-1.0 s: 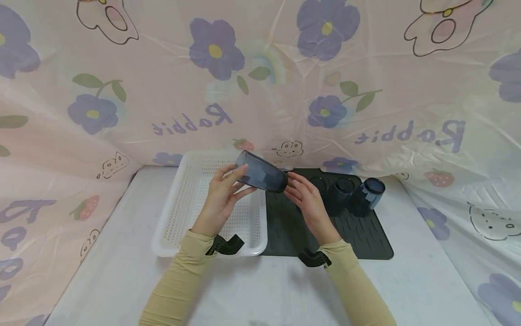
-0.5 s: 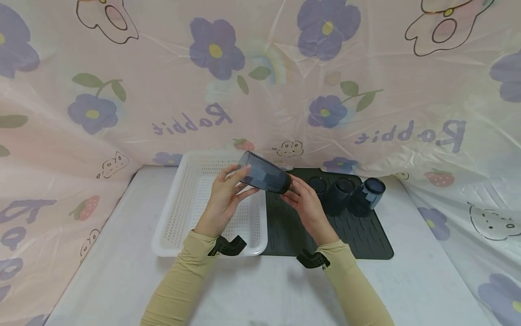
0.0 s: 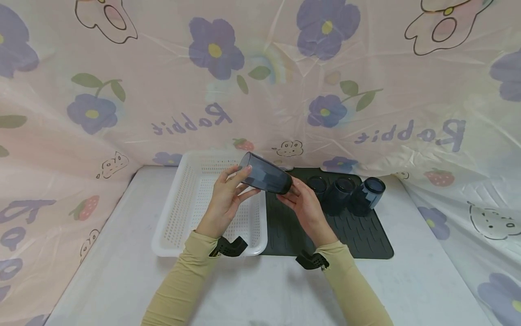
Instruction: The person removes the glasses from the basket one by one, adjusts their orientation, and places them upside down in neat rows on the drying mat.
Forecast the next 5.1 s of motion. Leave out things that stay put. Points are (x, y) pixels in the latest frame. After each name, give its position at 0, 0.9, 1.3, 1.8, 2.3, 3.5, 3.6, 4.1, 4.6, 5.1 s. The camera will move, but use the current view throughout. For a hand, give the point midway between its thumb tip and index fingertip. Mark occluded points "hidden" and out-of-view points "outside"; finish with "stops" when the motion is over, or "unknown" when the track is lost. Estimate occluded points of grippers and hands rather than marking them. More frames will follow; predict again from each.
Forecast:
dark blue translucent glass: (265, 175) (271, 177) (271, 179) (275, 177) (283, 173) (294, 179) (293, 181) (288, 186) (287, 190) (287, 191)
left hand: (246, 168) (252, 175) (254, 177) (251, 176) (239, 173) (210, 175) (208, 176) (205, 178) (203, 178) (197, 177)
right hand: (291, 178) (294, 178) (296, 176) (302, 171) (311, 166) (313, 168) (311, 170) (300, 176) (294, 180) (294, 181)

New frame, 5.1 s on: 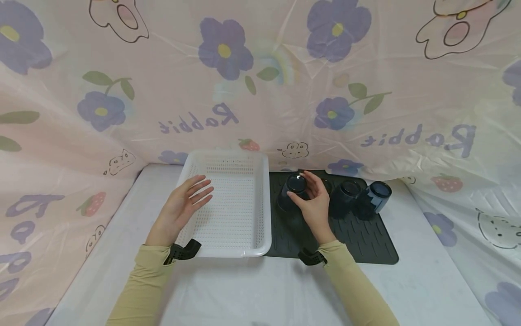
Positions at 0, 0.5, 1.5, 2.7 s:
right hand: (299, 183) (296, 185) (294, 185) (328, 197)

